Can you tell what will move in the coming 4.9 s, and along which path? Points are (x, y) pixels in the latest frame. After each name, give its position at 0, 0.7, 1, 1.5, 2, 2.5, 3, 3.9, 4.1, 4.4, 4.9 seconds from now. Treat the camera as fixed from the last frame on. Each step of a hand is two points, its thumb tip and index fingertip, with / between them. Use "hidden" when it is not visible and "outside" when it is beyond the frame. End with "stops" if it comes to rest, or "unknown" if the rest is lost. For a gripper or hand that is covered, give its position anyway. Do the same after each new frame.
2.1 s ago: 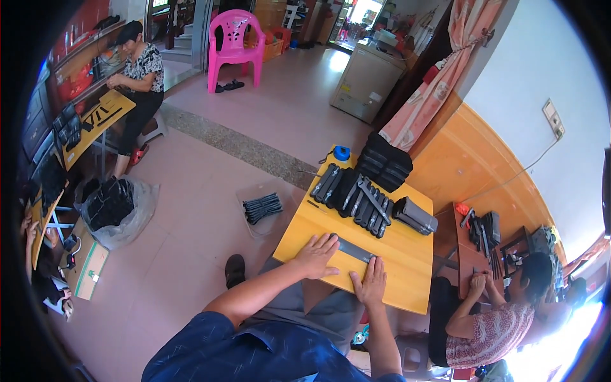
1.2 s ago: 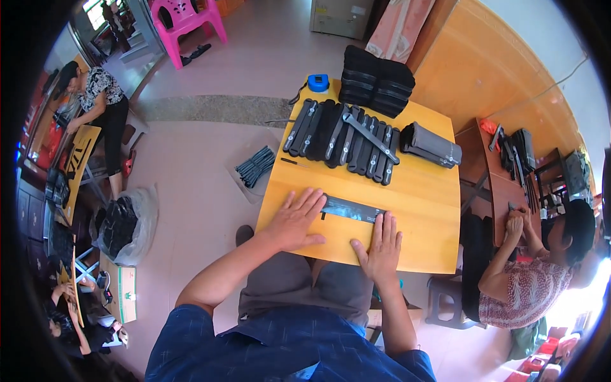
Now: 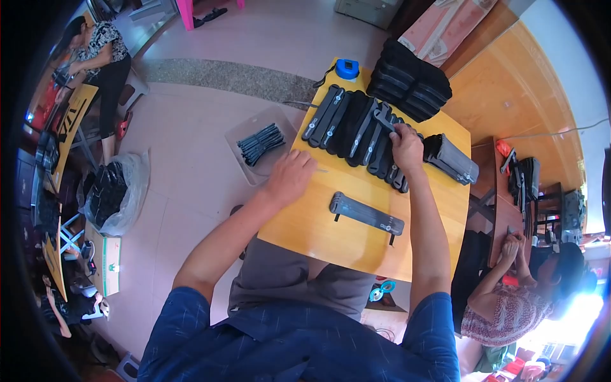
narrow grey strap with white logo and ring end: (387, 122) (377, 114) (377, 119) (388, 127) (388, 127) (390, 127) (405, 136) (433, 155) (434, 150) (425, 166) (460, 245)
small thin metal pick tool: (319, 169) (371, 157) (376, 160) (374, 156) (386, 126) (382, 133) (378, 133) (382, 129) (413, 135) hidden hidden
left hand: (309, 171)/(310, 167) (366, 157)/(369, 140) (372, 165)/(371, 138) (369, 165)/(372, 136) (382, 133)/(387, 115) (375, 136)/(372, 126) (374, 136)/(372, 124) (379, 133)/(377, 119) (410, 141)/(402, 133) (410, 158)/(398, 147) (407, 153)/(394, 145)
right hand: (392, 134)/(396, 127) (369, 121)/(383, 110) (377, 111)/(382, 111) (390, 116)/(389, 120) (390, 117)/(391, 119) (393, 122)/(390, 123) (416, 131)/(409, 130) (450, 156)/(444, 151) (450, 151)/(441, 146) (459, 162)/(449, 158) (508, 240)/(506, 233)

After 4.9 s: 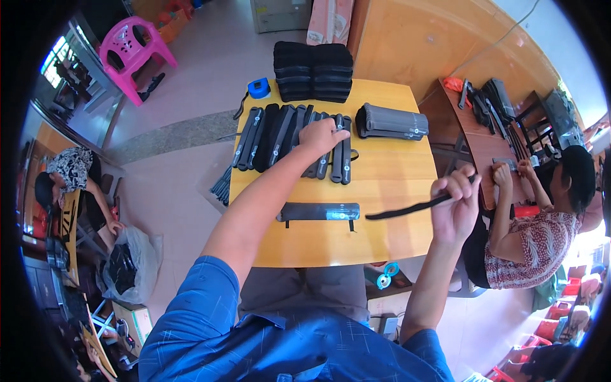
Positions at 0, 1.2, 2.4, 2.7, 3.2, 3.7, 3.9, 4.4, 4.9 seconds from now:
narrow grey strap with white logo and ring end: (420, 206) (315, 259) (309, 251) stops
small thin metal pick tool: hidden (301, 256) (289, 252) (291, 251) (292, 250) (294, 250) (294, 249) (291, 247) (284, 246)
left hand: (345, 138)/(331, 136) (299, 263)/(294, 256) (285, 254)/(280, 254) (287, 254)/(282, 254) (289, 254)/(285, 253) (288, 252)/(285, 253) (288, 252)/(285, 253) (286, 250)/(288, 238) (279, 249)/(281, 237)
right hand: (479, 177)/(470, 172) (320, 260)/(318, 249) (305, 250)/(304, 245) stops

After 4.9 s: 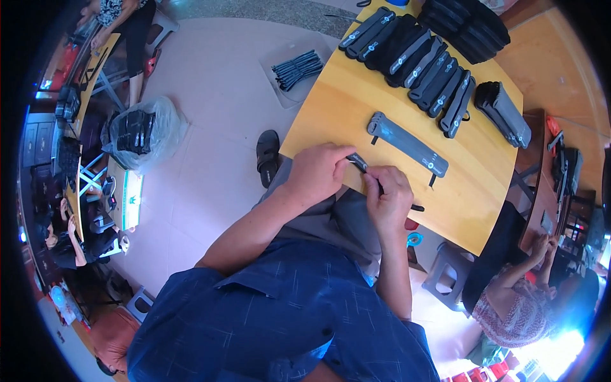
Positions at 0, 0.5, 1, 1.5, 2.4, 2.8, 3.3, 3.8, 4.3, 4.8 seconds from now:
narrow grey strap with white logo and ring end: (376, 181) (378, 181) (384, 177) (375, 167) (374, 170) (404, 179) (428, 229) (428, 225) (432, 221) (430, 217)
left hand: (343, 161)/(351, 150) (342, 159)/(354, 151) (345, 155)/(355, 151) (349, 151)/(357, 151) (346, 150)/(353, 149) (352, 168)/(362, 165) (373, 206)/(393, 204) (371, 201)/(385, 202) (373, 206)/(389, 204) (372, 207)/(382, 206)
right hand: (369, 175)/(372, 174) (371, 175)/(373, 173) (374, 171)/(376, 169) (365, 160)/(368, 155) (361, 162)/(363, 159) (363, 195)/(366, 191) (385, 208)/(379, 199) (382, 205)/(378, 196) (384, 207)/(371, 202) (381, 209)/(371, 204)

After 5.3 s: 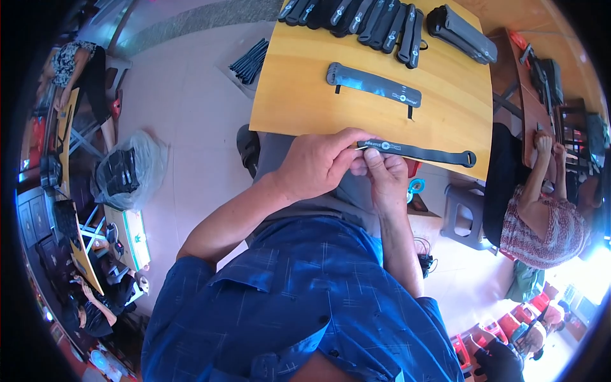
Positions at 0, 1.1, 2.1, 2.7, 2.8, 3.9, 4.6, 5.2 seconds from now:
narrow grey strap with white logo and ring end: (416, 153) (428, 161) (413, 147) (386, 152) (387, 153) (333, 114) (318, 207) (382, 172)
narrow plain black strap with ring end: hidden hidden hidden hidden hidden hidden (286, 199) (113, 109)
left hand: (352, 149)/(371, 138) (359, 147)/(372, 139) (360, 191)/(354, 172) (339, 197)/(344, 195) (340, 197)/(342, 196) (343, 183)/(326, 188) (283, 210)/(266, 203) (98, 152)/(102, 160)
right hand: (369, 148)/(357, 144) (373, 149)/(369, 141) (359, 180)/(349, 176) (344, 192)/(336, 192) (343, 192)/(336, 192) (348, 178)/(352, 189) (358, 220)/(373, 221) (424, 202)/(433, 216)

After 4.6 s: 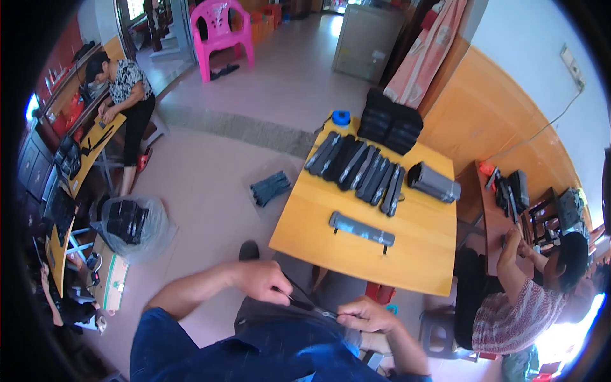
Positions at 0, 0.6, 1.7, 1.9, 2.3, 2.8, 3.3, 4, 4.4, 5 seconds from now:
narrow grey strap with white logo and ring end: (310, 308) (361, 290) (331, 243) (331, 243) (331, 243) (331, 243) (331, 243) (370, 253) (374, 280) (337, 253)
narrow plain black strap with ring end: (298, 289) (172, 174) (399, 261) (427, 244) (431, 218) (432, 206) stops
small thin metal pick tool: hidden hidden hidden hidden hidden hidden hidden (327, 294) (335, 284) (317, 251)
left hand: (285, 304)/(273, 296) (149, 197)/(147, 205) (368, 282)/(348, 284) (377, 268)/(359, 274) (350, 287)/(336, 292) (329, 291)/(316, 296) (322, 284)/(312, 292) (336, 306)/(332, 289) (335, 288)/(337, 278) (314, 253)/(315, 246)
right hand: (339, 319)/(351, 322) (392, 311)/(400, 322) (394, 261)/(380, 262) (415, 241)/(409, 244) (431, 212)/(426, 220) (426, 219)/(433, 214) (387, 230)/(390, 225) (357, 275)/(356, 269) (347, 290)/(347, 286) (338, 258)/(339, 254)

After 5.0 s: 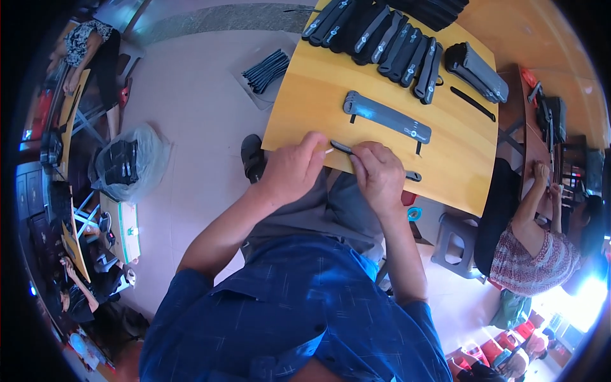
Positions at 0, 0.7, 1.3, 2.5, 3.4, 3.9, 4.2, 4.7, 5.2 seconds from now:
narrow grey strap with white logo and ring end: (355, 154) (362, 161) (360, 162) (358, 161) (354, 158) (352, 155) (347, 153) (375, 151) (420, 166)
small thin metal pick tool: (327, 151) (338, 152) (340, 155) (328, 149) (329, 148) (327, 146) (326, 146) hidden hidden
left hand: (324, 154)/(324, 144) (332, 154)/(329, 152) (334, 156)/(332, 156) (329, 151)/(331, 142) (322, 148)/(330, 140) (317, 146)/(328, 138) (315, 146)/(327, 141) (327, 145)/(336, 141) (353, 179)/(363, 171)
right hand: (356, 158)/(357, 153) (350, 158)/(353, 153) (349, 159)/(353, 155) (347, 157)/(351, 154) (347, 157)/(350, 155) (347, 157)/(351, 154) (347, 157)/(350, 155) (358, 162)/(362, 158) (363, 174)/(359, 179)

